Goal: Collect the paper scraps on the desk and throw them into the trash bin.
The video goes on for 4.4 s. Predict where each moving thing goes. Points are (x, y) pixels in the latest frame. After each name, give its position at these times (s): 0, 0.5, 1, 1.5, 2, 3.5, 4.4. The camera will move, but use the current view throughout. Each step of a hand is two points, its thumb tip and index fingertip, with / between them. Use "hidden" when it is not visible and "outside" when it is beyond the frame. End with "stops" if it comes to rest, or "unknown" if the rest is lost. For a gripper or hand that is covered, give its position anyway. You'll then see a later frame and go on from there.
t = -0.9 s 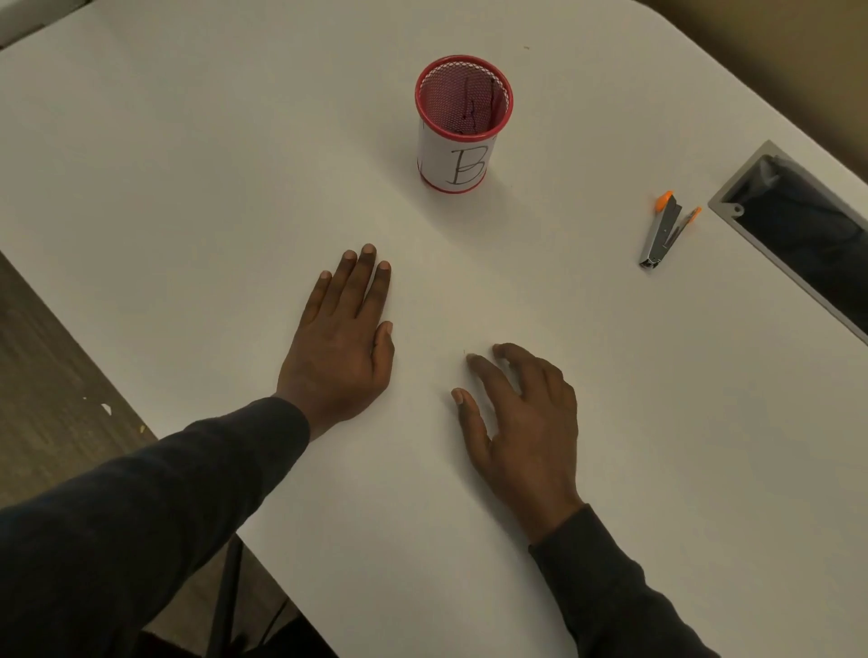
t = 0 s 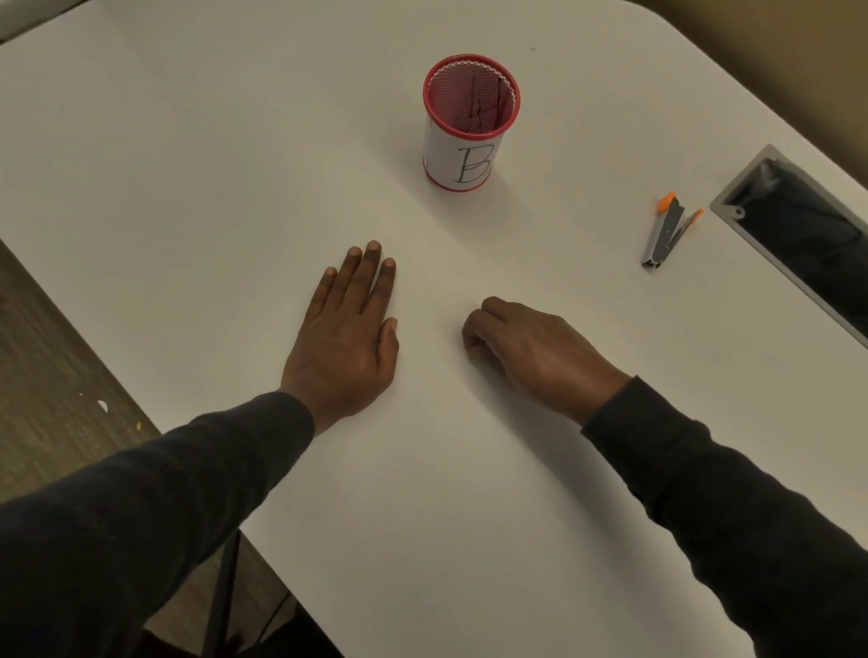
tiny white paper scrap: (471, 353) (504, 298) (474, 66) hidden hidden hidden hidden
tiny white paper scrap: hidden (472, 346) (472, 346) (472, 346) (472, 346) (550, 141) hidden
right hand: (486, 343)/(480, 349) (504, 293)/(505, 305) (480, 39)/(481, 55) (473, 88)/(480, 54) (517, 200)/(496, 191) (547, 134)/(541, 145) (472, 78)/(477, 59)

